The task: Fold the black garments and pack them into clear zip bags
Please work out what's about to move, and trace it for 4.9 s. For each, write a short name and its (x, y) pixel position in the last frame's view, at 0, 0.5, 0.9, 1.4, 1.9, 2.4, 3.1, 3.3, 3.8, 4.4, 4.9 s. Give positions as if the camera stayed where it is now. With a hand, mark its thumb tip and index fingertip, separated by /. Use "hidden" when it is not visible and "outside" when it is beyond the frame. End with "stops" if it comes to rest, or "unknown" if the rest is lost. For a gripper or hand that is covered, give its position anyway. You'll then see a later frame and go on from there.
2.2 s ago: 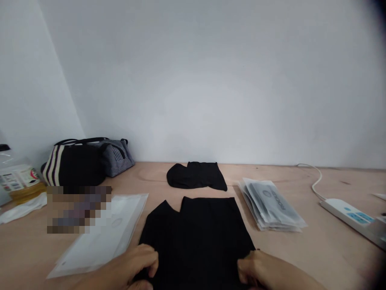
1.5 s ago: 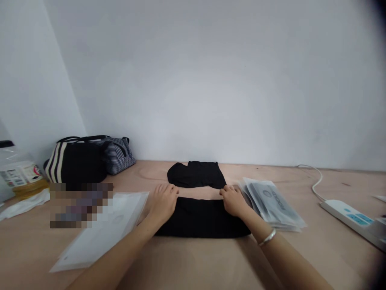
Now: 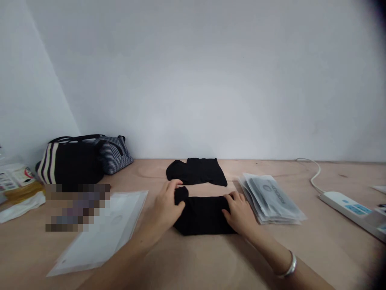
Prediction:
black fabric garment: (205, 213) (212, 213) (205, 212) (195, 211) (201, 218) (204, 217) (207, 223) (205, 221) (214, 217) (220, 209) (214, 211)
clear zip bag with logo: (101, 231) (101, 231) (101, 231) (101, 231) (101, 231) (101, 231) (101, 231) (101, 231) (103, 231) (181, 220) (183, 221)
left hand: (178, 201)/(183, 185) (217, 246)/(218, 214) (190, 242)/(179, 203) (187, 246)/(173, 202) (202, 244)/(208, 212) (196, 223)/(198, 206) (201, 227)/(200, 206) (196, 219)/(196, 202) (139, 213)/(133, 221) (198, 206)/(197, 213) (198, 209)/(199, 213)
right hand: (226, 209)/(223, 198) (230, 212)/(237, 195) (223, 193)/(225, 181) (185, 232)/(182, 205) (215, 236)/(207, 214) (218, 214)/(214, 212) (208, 229)/(200, 210) (207, 223)/(203, 207) (208, 240)/(205, 209) (217, 217)/(213, 200) (208, 218)/(204, 205)

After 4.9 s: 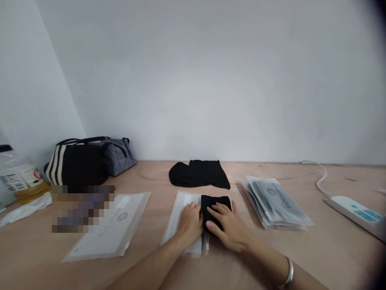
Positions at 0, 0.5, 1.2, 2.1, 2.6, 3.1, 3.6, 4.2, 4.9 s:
black fabric garment: (217, 214) (218, 220) (209, 241) (206, 226) (205, 220) stops
clear zip bag with logo: (186, 224) (186, 223) (197, 212) (202, 215) (203, 217) (203, 217) stops
left hand: (200, 212)/(202, 216) (198, 209)/(201, 214) (209, 222)/(210, 224) (198, 247)/(211, 228) (190, 238)/(209, 230) (192, 235)/(202, 228) (174, 236)/(176, 244) (176, 231)/(177, 242) (203, 231)/(204, 207)
right hand: (211, 222)/(206, 208) (209, 228)/(201, 210) (218, 249)/(214, 228) (224, 242)/(213, 225) (222, 236)/(214, 229) (227, 225)/(222, 223) (176, 239)/(179, 242) (239, 240)/(242, 250) (210, 242)/(204, 208)

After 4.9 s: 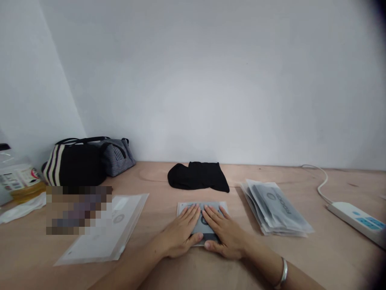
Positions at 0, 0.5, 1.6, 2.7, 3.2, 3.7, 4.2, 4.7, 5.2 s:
black fabric garment: (204, 223) (204, 225) (277, 199) stops
black fabric garment: (198, 176) (198, 176) (198, 176) (195, 224) (195, 237) (196, 244) (198, 214) (197, 216) (201, 216)
clear zip bag with logo: (204, 223) (204, 225) (277, 199) stops
left hand: (201, 237)/(202, 211) (184, 209)/(191, 204) (192, 212)/(191, 205) (188, 231)/(189, 212) (177, 274)/(182, 246) (150, 262)/(147, 269) (169, 201)/(176, 203) (189, 218)/(188, 203) (162, 220)/(163, 202)
right hand: (207, 249)/(202, 212) (208, 252)/(199, 219) (218, 205)/(214, 197) (209, 228)/(211, 208) (227, 269)/(224, 247) (264, 283)/(248, 275) (228, 200)/(223, 195) (211, 224)/(210, 205) (179, 222)/(183, 204)

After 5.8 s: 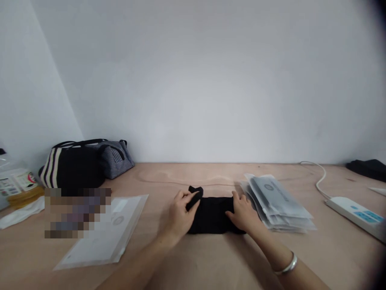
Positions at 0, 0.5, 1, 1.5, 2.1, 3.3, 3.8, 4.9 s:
black fabric garment: (212, 213) (212, 215) (200, 213) (201, 220) (203, 222) (217, 219) (219, 214) (218, 216)
clear zip bag with logo: (105, 230) (105, 230) (105, 230) (105, 230) (105, 230) (105, 231) (173, 228) (186, 221)
left hand: (198, 202)/(200, 195) (193, 241)/(184, 208) (183, 244)/(172, 213) (198, 249)/(197, 201) (200, 245)/(203, 213) (143, 209)/(138, 209) (188, 215)/(188, 221) (199, 207)/(203, 216)
right hand: (228, 211)/(232, 195) (235, 209)/(237, 193) (191, 206)/(190, 192) (208, 245)/(207, 225) (218, 232)/(207, 221) (216, 232)/(215, 210) (216, 230)/(210, 207) (203, 224)/(198, 214)

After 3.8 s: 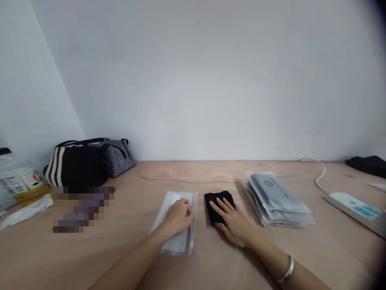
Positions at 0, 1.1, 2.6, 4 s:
black fabric garment: (220, 209) (219, 211) (202, 224) (199, 216)
clear zip bag with logo: (176, 222) (188, 215) (198, 211) (198, 214)
left hand: (190, 211)/(190, 216) (201, 203)/(204, 211) (196, 242)/(204, 219) (177, 236)/(186, 223)
right hand: (217, 225)/(211, 203) (204, 219)/(200, 209) (219, 242)/(208, 215) (210, 229)/(209, 221)

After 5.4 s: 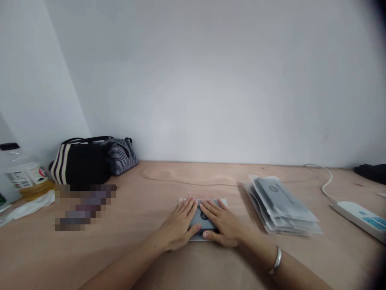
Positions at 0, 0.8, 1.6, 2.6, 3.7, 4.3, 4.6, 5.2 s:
black fabric garment: (204, 218) (202, 217) (281, 193) (283, 193) (283, 193) (264, 186) (191, 212) (171, 229)
clear zip bag with logo: (204, 218) (202, 216) (282, 193) (284, 193) (284, 193) (264, 186) (192, 213) (172, 231)
left hand: (198, 227)/(199, 204) (179, 201)/(187, 198) (188, 210)/(187, 199) unknown
right hand: (206, 239)/(200, 206) (205, 228)/(190, 216) (249, 183)/(251, 178) unknown

